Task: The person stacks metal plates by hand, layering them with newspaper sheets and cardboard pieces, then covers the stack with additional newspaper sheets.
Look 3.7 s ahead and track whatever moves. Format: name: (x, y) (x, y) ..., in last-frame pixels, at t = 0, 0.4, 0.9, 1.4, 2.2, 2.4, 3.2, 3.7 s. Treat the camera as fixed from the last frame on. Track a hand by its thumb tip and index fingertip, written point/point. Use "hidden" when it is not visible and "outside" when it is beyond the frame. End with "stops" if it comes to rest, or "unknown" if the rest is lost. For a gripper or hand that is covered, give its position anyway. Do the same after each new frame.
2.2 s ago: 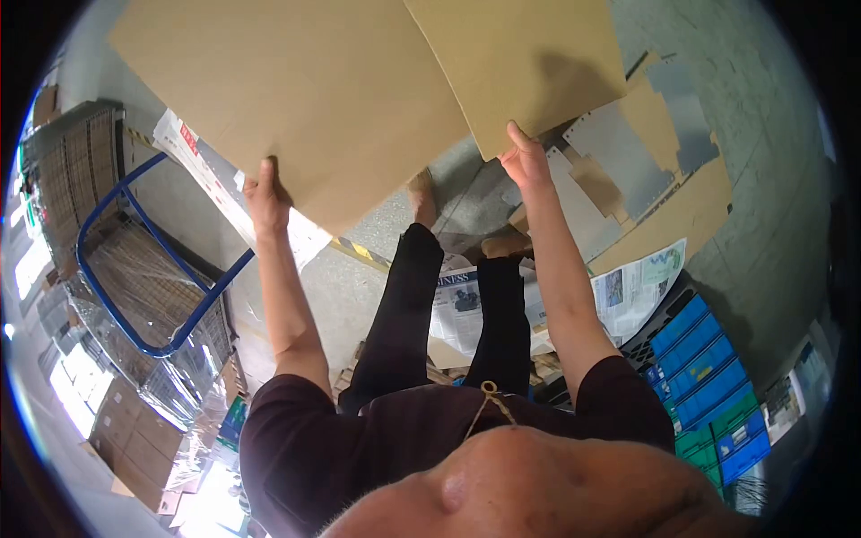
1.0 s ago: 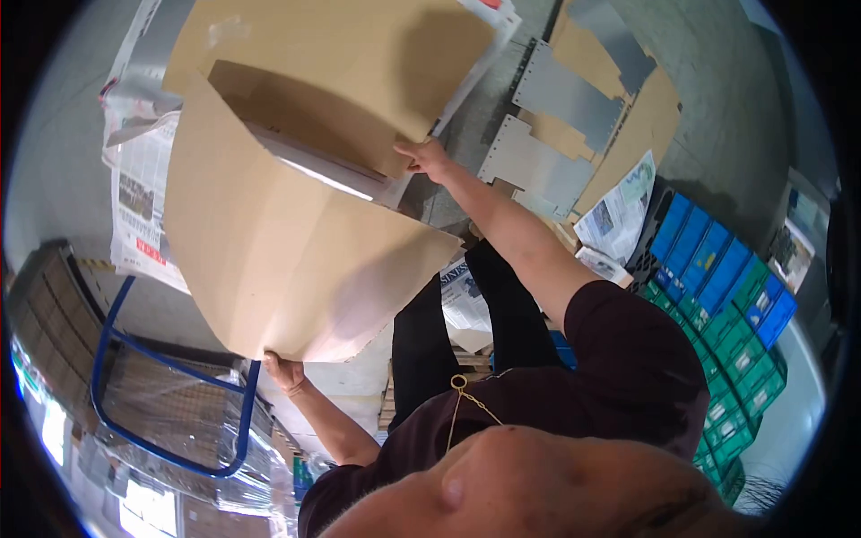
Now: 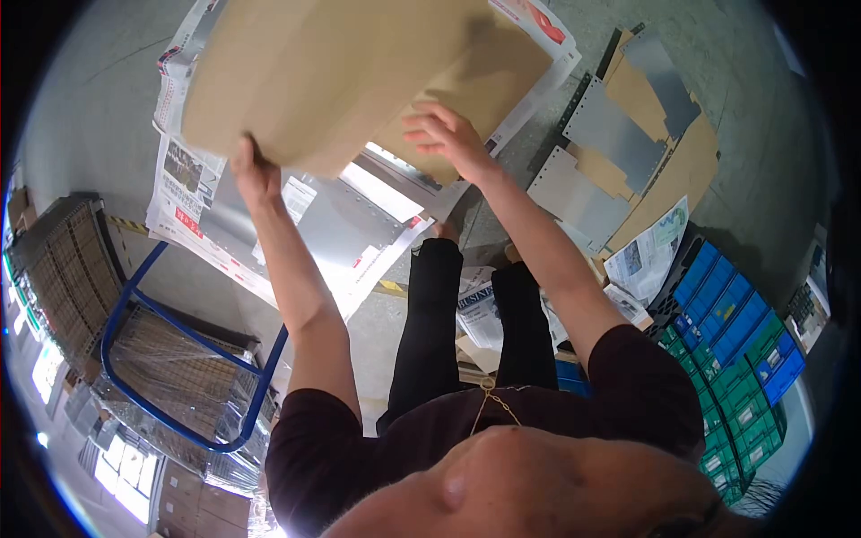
large brown cardboard sheet: (323, 74) (324, 61) (338, 25) (370, 13) (370, 13) (370, 13) (370, 13) hidden
perforated metal plate: (612, 134) (612, 134) (612, 134) (612, 134) (623, 153) (662, 170) (602, 215) (454, 202)
left hand: (244, 141)/(243, 126) (283, 79)/(279, 70) (312, 81)/(295, 84) (513, 180)/(516, 163) (593, 141)/(587, 138) (645, 181)/(644, 183) (534, 284)/(521, 266) (418, 332)/(403, 316)
right hand: (430, 113)/(414, 110) (394, 76)/(397, 81) (421, 119)/(424, 115) (544, 251)/(539, 252) (576, 276)/(572, 276) (599, 272)/(594, 273) (670, 228)/(667, 213) (480, 232)/(472, 209)

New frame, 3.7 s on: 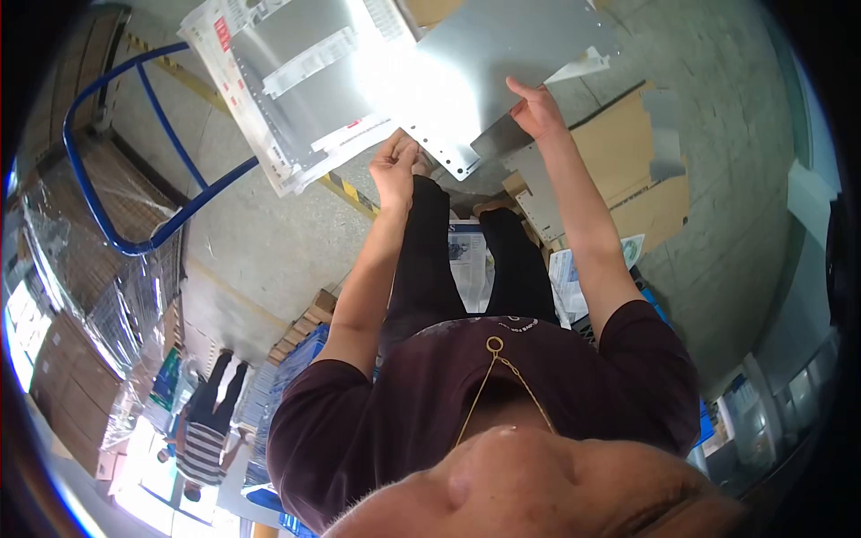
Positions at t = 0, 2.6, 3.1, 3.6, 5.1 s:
perforated metal plate: (491, 67) hidden hidden (306, 35) (287, 35)

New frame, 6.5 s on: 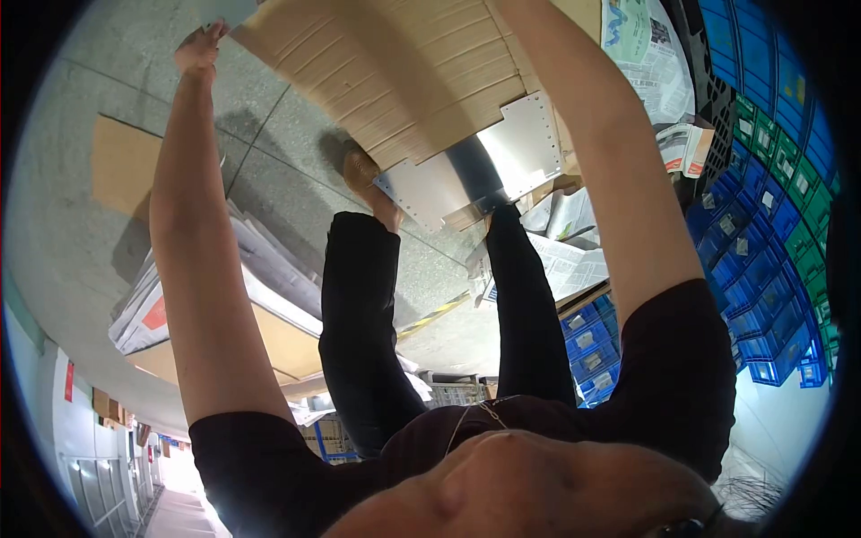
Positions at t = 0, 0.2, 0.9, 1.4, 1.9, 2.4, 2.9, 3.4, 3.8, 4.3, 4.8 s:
perforated metal plate: hidden (201, 42) (423, 523) (353, 462) (323, 423) (276, 387) (245, 363) (239, 354) (240, 355) (238, 370) (237, 369)

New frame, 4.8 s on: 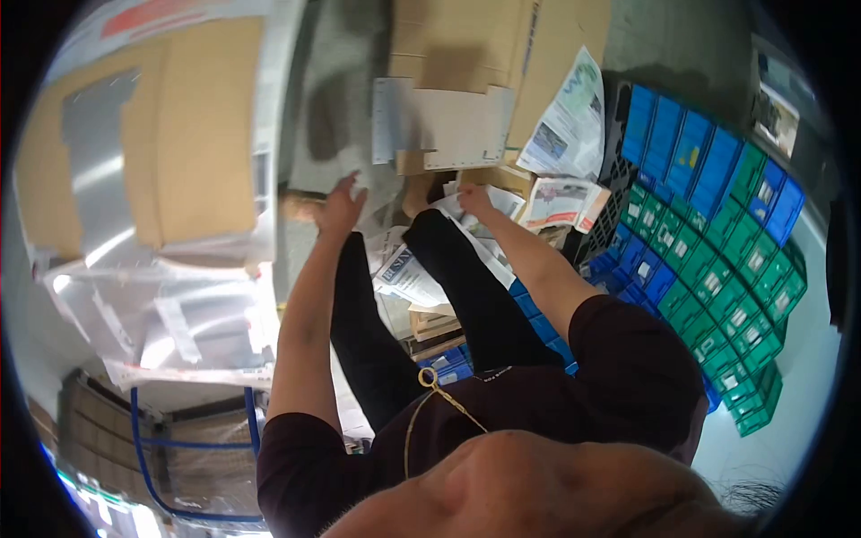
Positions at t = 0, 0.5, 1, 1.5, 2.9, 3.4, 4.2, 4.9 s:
perforated metal plate: (444, 124) (432, 126) (474, 171) (324, 136) (211, 173) (205, 140) stops
newspaper sheet with green picture: (568, 124) (568, 124) (568, 124) (568, 124) (568, 124) (568, 124) (566, 150) (585, 178)
left hand: (364, 191)/(355, 171) (393, 124)/(380, 118) (455, 232)/(469, 220) (231, 313)/(223, 297) (220, 263)/(213, 262) (278, 274)/(261, 269) (513, 118)/(511, 111) (522, 98)/(518, 91)
right hand: (460, 195)/(459, 192) (499, 132)/(503, 133) (573, 115)/(559, 111) (524, 20)/outside (195, 109)/(185, 91) (400, 198)/(402, 197) (528, 145)/(544, 147) (560, 183)/(553, 186)

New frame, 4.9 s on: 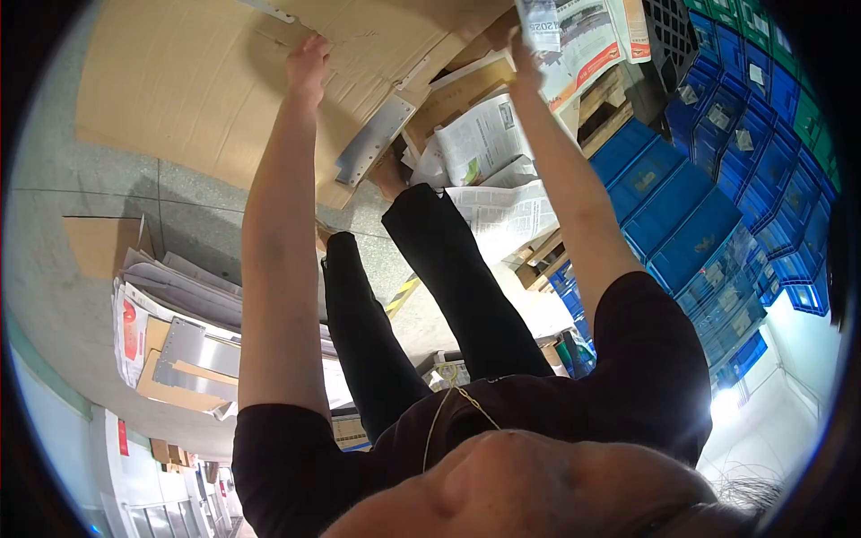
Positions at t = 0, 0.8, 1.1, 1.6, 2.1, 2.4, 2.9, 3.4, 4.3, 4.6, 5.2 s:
perforated metal plate: (414, 70) (414, 70) (406, 71) (377, 65) (269, 311) (233, 374) (223, 499) (231, 453) hidden hidden hidden
newspaper sheet with green picture: (541, 24) outside stops
left hand: (323, 42)/(317, 35) (323, 27)/(317, 22) (327, 31)/(323, 29) (348, 48)/(340, 45) (242, 405)/(235, 404) (264, 450)/(253, 448) (283, 526)/(278, 525) (295, 461)/(288, 459) unknown
right hand: (526, 47)/(522, 56) (450, 4)/(446, 6) (422, 56)/(425, 54) (453, 82)/(445, 80) (347, 330)/(334, 316) (263, 308)/(258, 297) (133, 486)/(154, 485) (191, 470)/(187, 457) unknown

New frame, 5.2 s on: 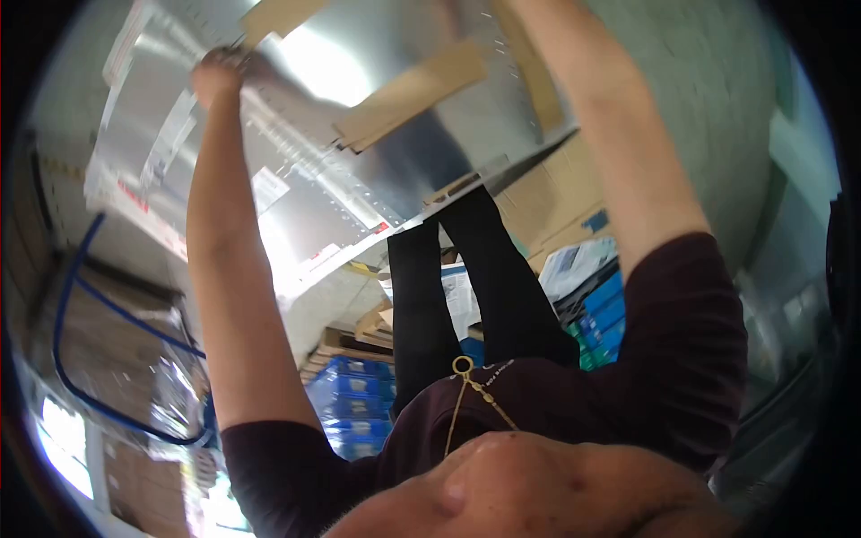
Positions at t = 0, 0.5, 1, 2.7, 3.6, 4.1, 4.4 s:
newspaper sheet with green picture: (576, 266) (576, 266) (576, 266) (563, 226) (460, 196) (459, 152) (464, 148)

